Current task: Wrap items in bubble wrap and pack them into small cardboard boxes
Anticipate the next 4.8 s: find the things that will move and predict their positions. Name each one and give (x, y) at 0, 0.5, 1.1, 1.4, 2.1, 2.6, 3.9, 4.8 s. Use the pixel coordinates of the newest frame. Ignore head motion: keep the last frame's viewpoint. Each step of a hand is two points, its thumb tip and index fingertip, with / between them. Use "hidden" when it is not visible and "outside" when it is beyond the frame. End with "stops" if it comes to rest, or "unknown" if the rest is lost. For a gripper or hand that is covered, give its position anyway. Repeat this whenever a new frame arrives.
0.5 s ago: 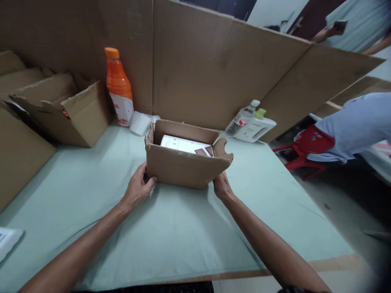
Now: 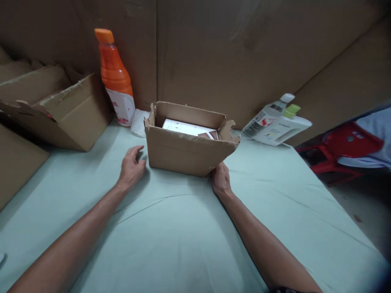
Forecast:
open cardboard box holding a white carton: (191, 157) (188, 143) (184, 151) stops
bubble wrap strip: (139, 123) (127, 146) (83, 228) outside (160, 245) (168, 247) outside (156, 281)

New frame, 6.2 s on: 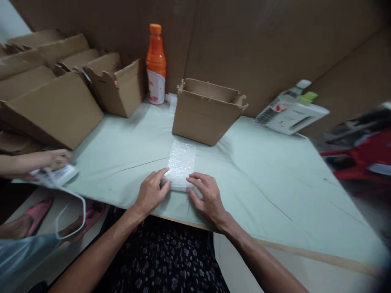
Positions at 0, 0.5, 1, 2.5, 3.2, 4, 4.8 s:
open cardboard box holding a white carton: (206, 114) (206, 114) (206, 114) (210, 115) (190, 139) (187, 145) (188, 138)
bubble wrap strip: (180, 167) (182, 176) (182, 176) (193, 186) (248, 182) hidden (162, 125)
left hand: (167, 181)/(170, 170) (168, 187)/(175, 179) (170, 188)/(175, 177) (194, 111)/(197, 114) (165, 160)/(174, 157) (161, 162)/(169, 160) (147, 159)/(139, 140)
right hand: (189, 187)/(185, 180) (187, 191)/(182, 184) (184, 191)/(180, 180) (199, 190)/(197, 183) (274, 180)/(256, 166) unknown

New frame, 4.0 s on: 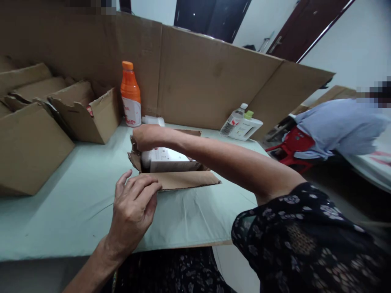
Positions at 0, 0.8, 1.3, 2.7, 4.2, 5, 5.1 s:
open cardboard box holding a white carton: (174, 167) (174, 159) (188, 159) (46, 156) (53, 149) stops
left hand: (153, 189)/(162, 185) (136, 187)/(124, 169) (164, 167)/(155, 154) (44, 194)/(25, 189) (76, 199)/(78, 197) (81, 198)/(83, 196) (82, 200)/(85, 195)

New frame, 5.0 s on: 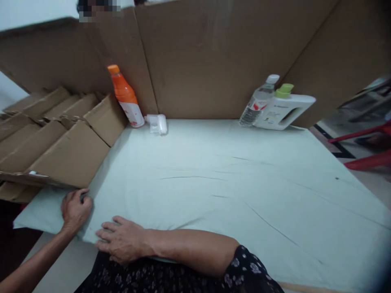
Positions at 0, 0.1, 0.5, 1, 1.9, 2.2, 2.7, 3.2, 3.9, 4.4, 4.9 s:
bubble wrap strip: (136, 147) (136, 147) (136, 147) (136, 147) hidden hidden (122, 93) (147, 133) stops
bubble wrap piece: hidden hidden hidden hidden (75, 103) (75, 103) (75, 103) (87, 97) (105, 88) (111, 100) (117, 112)
bubble wrap piece: hidden hidden hidden (70, 108) (70, 108) (70, 108) (70, 108) (70, 108) (70, 108) (66, 93) (61, 73)
left hand: (85, 194)/(88, 191) (85, 195)/(89, 191) (112, 171)/(117, 167) (135, 156)/(135, 157) (129, 159)/(133, 157) stops
right hand: (108, 256)/(99, 243) (109, 258)/(98, 245) (111, 260)/(104, 263) (53, 131)/(56, 136) unknown

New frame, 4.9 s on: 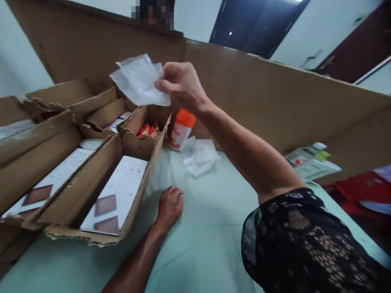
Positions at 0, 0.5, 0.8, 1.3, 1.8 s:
bubble wrap piece: (139, 81) (199, 151) (201, 153) stops
left hand: (178, 198)/(185, 196) (188, 206)/(196, 205) (139, 157)/(138, 152) (105, 123)/(87, 134) unknown
right hand: (171, 88)/(170, 92) (197, 158)/(196, 153) (192, 166)/(189, 163) stops

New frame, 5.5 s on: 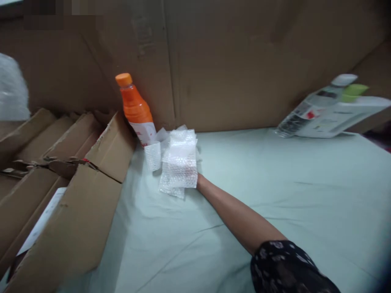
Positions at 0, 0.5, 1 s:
bubble wrap piece: hidden (157, 159) (165, 153)

